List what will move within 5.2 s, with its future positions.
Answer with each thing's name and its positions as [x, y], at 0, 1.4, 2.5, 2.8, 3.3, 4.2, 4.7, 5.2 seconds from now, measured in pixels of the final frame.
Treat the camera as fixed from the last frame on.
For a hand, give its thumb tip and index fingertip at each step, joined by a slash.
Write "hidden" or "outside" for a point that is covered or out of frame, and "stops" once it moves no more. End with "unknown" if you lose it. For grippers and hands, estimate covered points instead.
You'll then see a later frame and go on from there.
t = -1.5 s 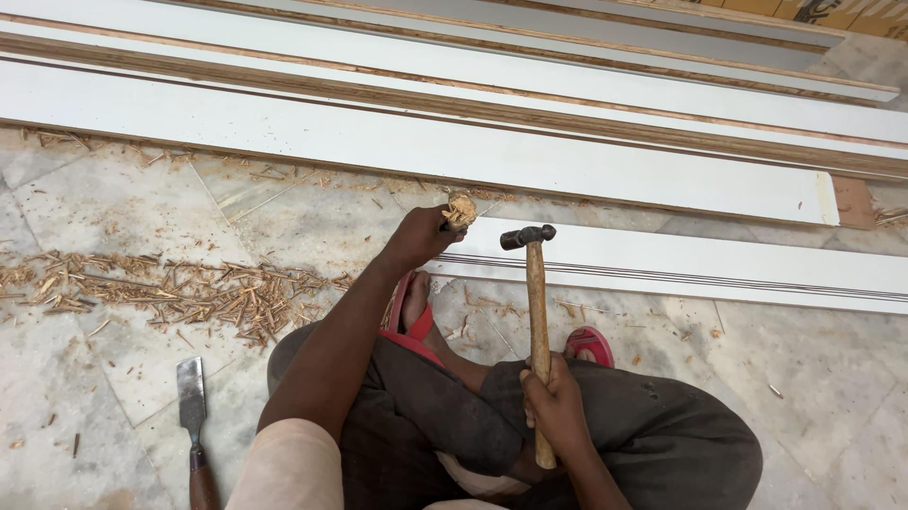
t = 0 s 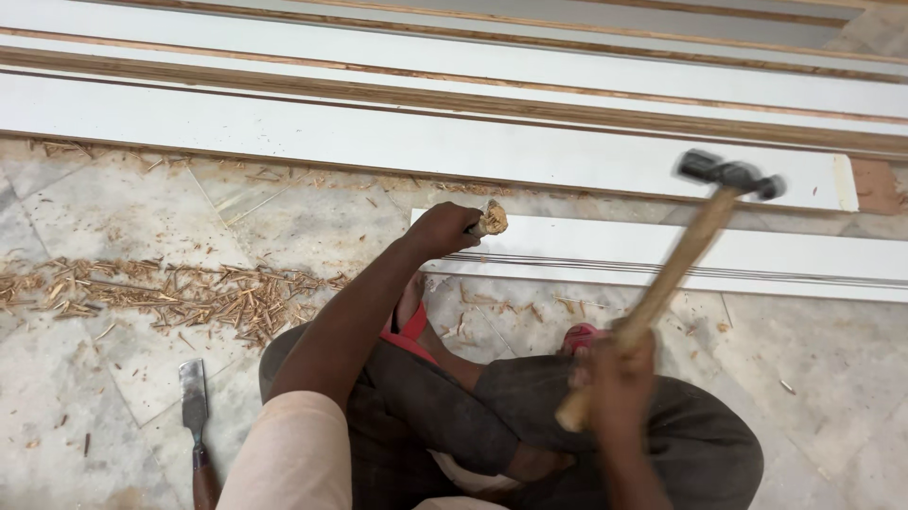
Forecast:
ball-peen hammer with wooden handle: [667, 280] [642, 284] [530, 323] [567, 320] [562, 311] [554, 332] [533, 332] [528, 328]
chisel with frayed pale wooden handle: [470, 231] [468, 242] [465, 253] [461, 244] [461, 245] [421, 226] [422, 228] [435, 225]
left hand: [475, 243]/[471, 230] [472, 254]/[469, 241] [464, 262]/[467, 251] [461, 256]/[463, 245] [458, 258]/[460, 246] [422, 223]/[428, 215] [441, 231]/[428, 225] [454, 231]/[445, 218]
right hand: [592, 340]/[600, 334] [573, 340]/[581, 337] [514, 361]/[520, 355] [533, 354]/[538, 350] [527, 352]/[533, 349] [535, 352]/[535, 353] [519, 361]/[518, 363] [514, 359]/[516, 362]

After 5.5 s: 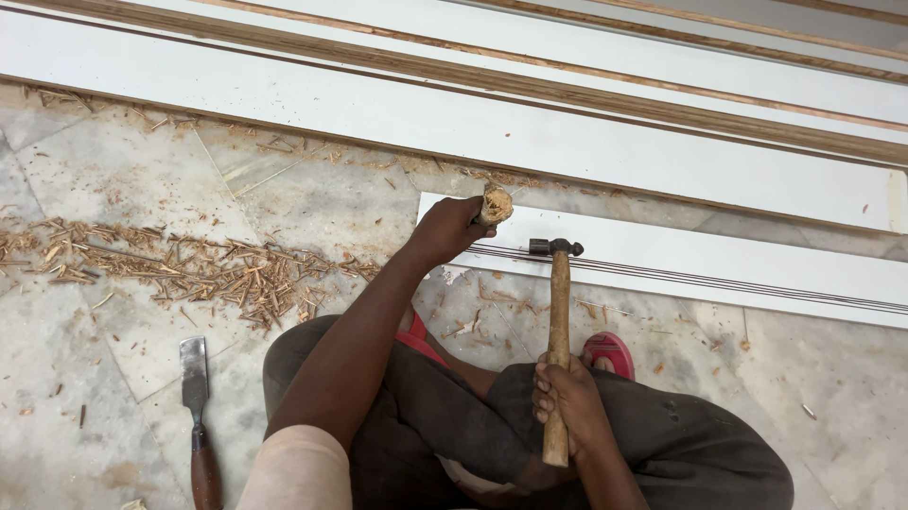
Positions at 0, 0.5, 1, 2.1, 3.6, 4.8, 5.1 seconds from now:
ball-peen hammer with wooden handle: [559, 333] [559, 331] [558, 311] [723, 306] [768, 308] [677, 322] [552, 322]
right hand: [542, 363]/[543, 367] [540, 362]/[542, 366] [545, 356]/[559, 354] [620, 357]/[643, 345] [655, 366]/[666, 359] [626, 379]/[631, 371] [547, 359]/[558, 351]

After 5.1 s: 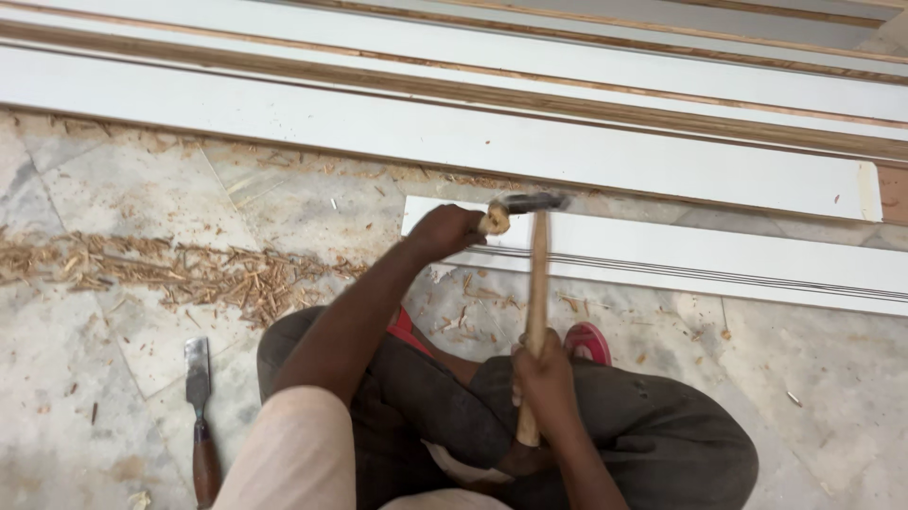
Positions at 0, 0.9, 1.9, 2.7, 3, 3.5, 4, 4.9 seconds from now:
ball-peen hammer with wooden handle: [536, 305] [545, 312] [553, 310] [552, 314] [545, 310] [543, 315] [573, 301] [528, 315]
chisel with frayed pale wooden handle: [470, 229] [481, 236] [470, 235] [396, 196] [443, 208] [455, 218] [455, 220] [462, 224]
left hand: [484, 238]/[473, 229] [487, 253]/[483, 240] [476, 247]/[475, 235] [415, 201]/[401, 194] [460, 216]/[450, 207] [466, 225]/[458, 217] [466, 227]/[456, 219] [471, 238]/[465, 226]
right hand: [532, 340]/[543, 332] [533, 344]/[539, 342] [529, 342]/[535, 341] [529, 336]/[531, 339] [526, 338]/[527, 342] [524, 341]/[528, 345] [548, 337]/[551, 334] [512, 350]/[526, 340]

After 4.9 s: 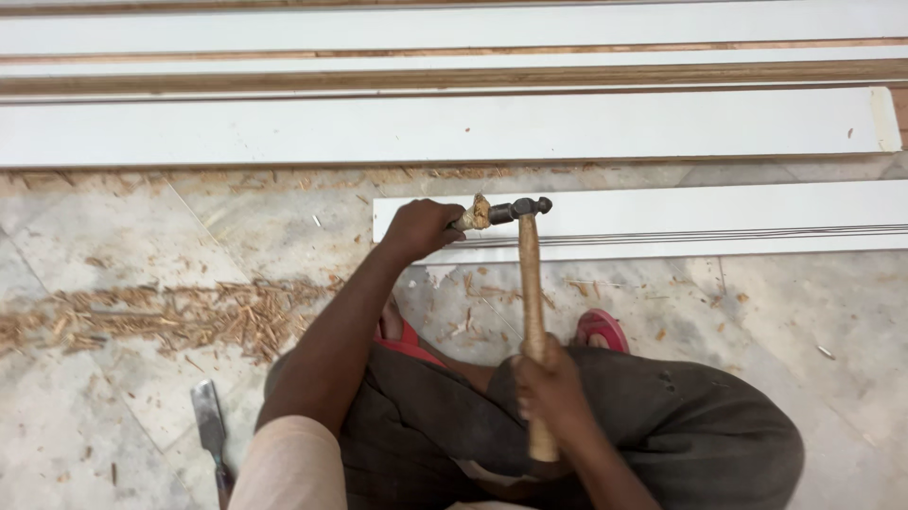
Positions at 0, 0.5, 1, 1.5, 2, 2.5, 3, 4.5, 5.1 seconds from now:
ball-peen hammer with wooden handle: [533, 315] [543, 310] [540, 314] [598, 299] [596, 289] [559, 316] [580, 295] [638, 300] [599, 299]
chisel with frayed pale wooden handle: [451, 224] [454, 225] [434, 230] [439, 216] [442, 225] [450, 227] [454, 228] [462, 238] [475, 225]
left hand: [463, 237]/[455, 225] [461, 238]/[455, 226] [443, 241]/[439, 231] [455, 227]/[441, 213] [457, 231]/[449, 220] [460, 237]/[458, 225] [464, 239]/[460, 227] [493, 246]/[486, 231] [505, 233]/[498, 225]
right hand: [522, 354]/[534, 341] [525, 350]/[532, 346] [529, 358]/[530, 349] [572, 333]/[577, 328] [570, 335]/[574, 326] [539, 364]/[543, 350] [551, 350]/[557, 341] [594, 343]/[599, 336] [573, 348]/[577, 339]

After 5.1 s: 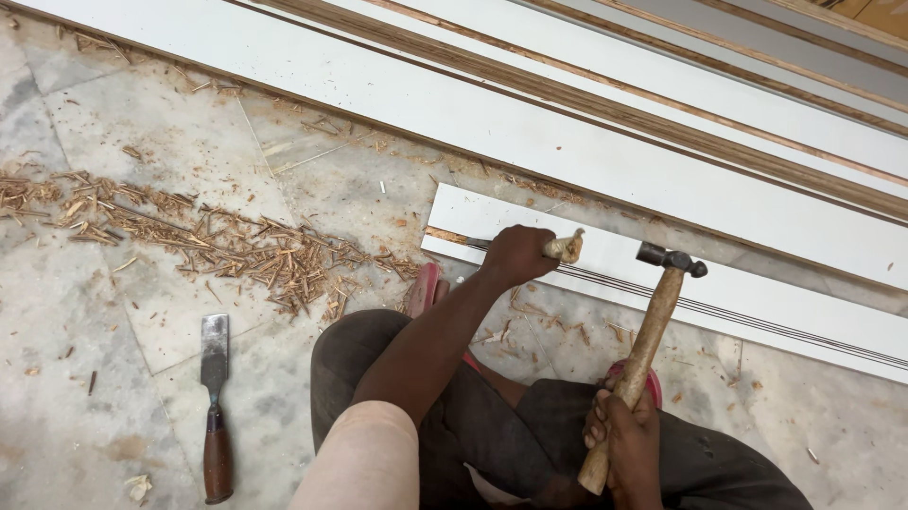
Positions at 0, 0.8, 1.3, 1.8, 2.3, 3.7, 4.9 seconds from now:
ball-peen hammer with wooden handle: [641, 354] [642, 333] [663, 340] [597, 349] [707, 348] [611, 341] [629, 354]
chisel with frayed pale wooden handle: [526, 246] [525, 245] [522, 247] [516, 251] [514, 248] [501, 246] [476, 243]
left hand: [555, 263]/[548, 253] [555, 257]/[548, 243] [551, 263]/[546, 248] [544, 268]/[537, 257] [545, 261]/[538, 251] [528, 264]/[522, 252] [505, 260]/[500, 253]
right hand: [604, 394]/[608, 386] [602, 377]/[608, 368] [597, 376]/[604, 371] [578, 383]/[586, 377] [657, 388]/[664, 379] [579, 380]/[586, 376] [594, 387]/[598, 381]

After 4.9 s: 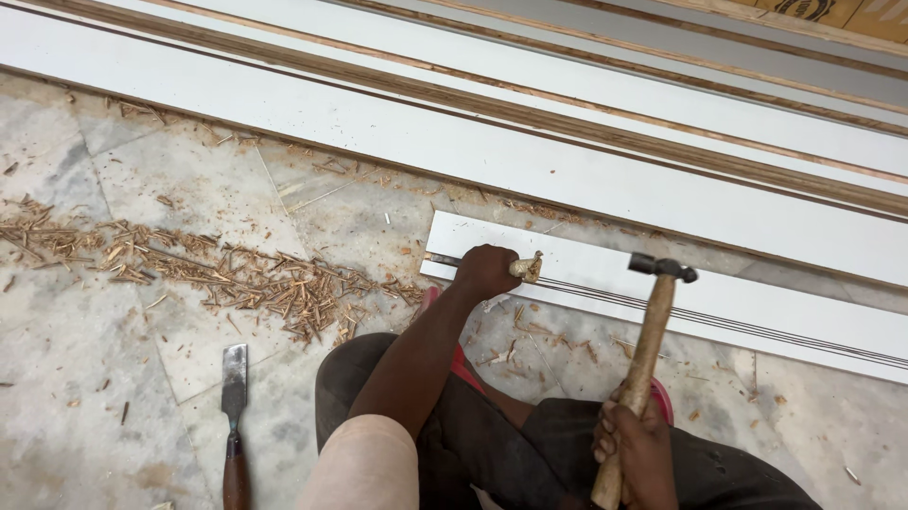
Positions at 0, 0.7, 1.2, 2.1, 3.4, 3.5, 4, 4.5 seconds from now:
ball-peen hammer with wooden handle: [641, 368] [687, 341] [652, 340] [685, 333] [556, 347] [575, 346] [702, 320] [640, 320]
left hand: [517, 280]/[512, 274] [518, 278]/[511, 268] [517, 280]/[512, 267] [514, 275]/[508, 265] [506, 270]/[500, 261] stops
right hand: [608, 403]/[612, 397] [634, 385]/[640, 380] [597, 384]/[604, 377] [631, 381]/[637, 372] [546, 384]/[552, 376] [556, 385]/[560, 377] [644, 370]/[652, 364] [596, 372]/[601, 360]

